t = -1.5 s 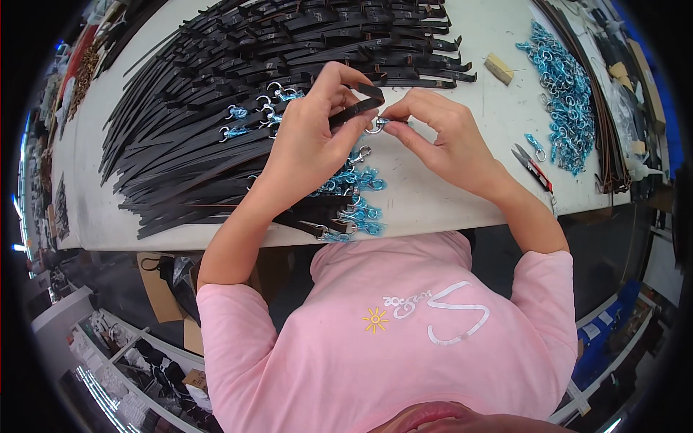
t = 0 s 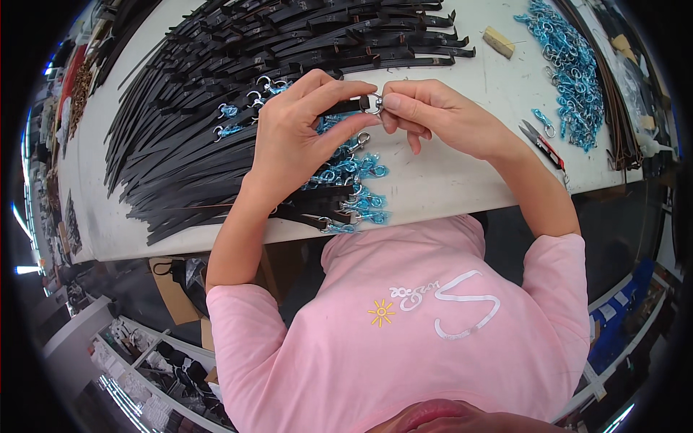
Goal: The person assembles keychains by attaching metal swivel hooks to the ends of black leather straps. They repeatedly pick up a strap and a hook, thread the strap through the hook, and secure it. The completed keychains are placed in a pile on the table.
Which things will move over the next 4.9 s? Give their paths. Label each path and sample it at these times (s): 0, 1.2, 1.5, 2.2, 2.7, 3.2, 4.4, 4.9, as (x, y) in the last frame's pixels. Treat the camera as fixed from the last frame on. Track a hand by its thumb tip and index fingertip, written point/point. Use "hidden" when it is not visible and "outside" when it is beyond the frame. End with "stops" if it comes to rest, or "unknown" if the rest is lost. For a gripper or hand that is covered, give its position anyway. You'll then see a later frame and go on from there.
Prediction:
black leather strap: (342, 106) (350, 110) (374, 116) (360, 112) (359, 110) (374, 108) (381, 104) (382, 104)
metal swivel hook with blue film: (376, 104) (385, 107) (391, 105) (403, 101) (425, 117) (428, 116) stops
left hand: (364, 118)/(367, 86) (378, 125)/(375, 92) (402, 136)/(394, 99) (365, 121)/(367, 101) (370, 121)/(366, 101) (371, 109)/(372, 108) (376, 101)/(371, 109) (376, 102)/(371, 110)
right hand: (388, 100)/(385, 129) (391, 109)/(377, 112) (392, 114)/(372, 112) (387, 113)/(385, 116) (386, 112)/(386, 116) (392, 109)/(387, 113) (392, 104)/(385, 108) (392, 105)/(384, 108)

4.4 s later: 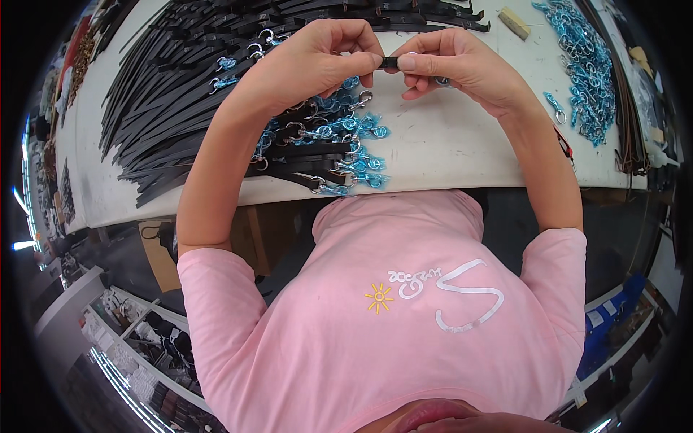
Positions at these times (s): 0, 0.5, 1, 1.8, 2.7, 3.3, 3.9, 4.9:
black leather strap: (388, 63) (388, 63) (387, 66) (389, 67) (389, 68) (388, 70) (390, 69) (361, 63)
left hand: (383, 58)/(377, 67) (383, 60)/(377, 68) (381, 61)/(377, 71) (377, 69)/(375, 71) (380, 64)/(376, 72) (380, 66)/(377, 72) (382, 64)/(374, 72) (371, 74)/(370, 57)

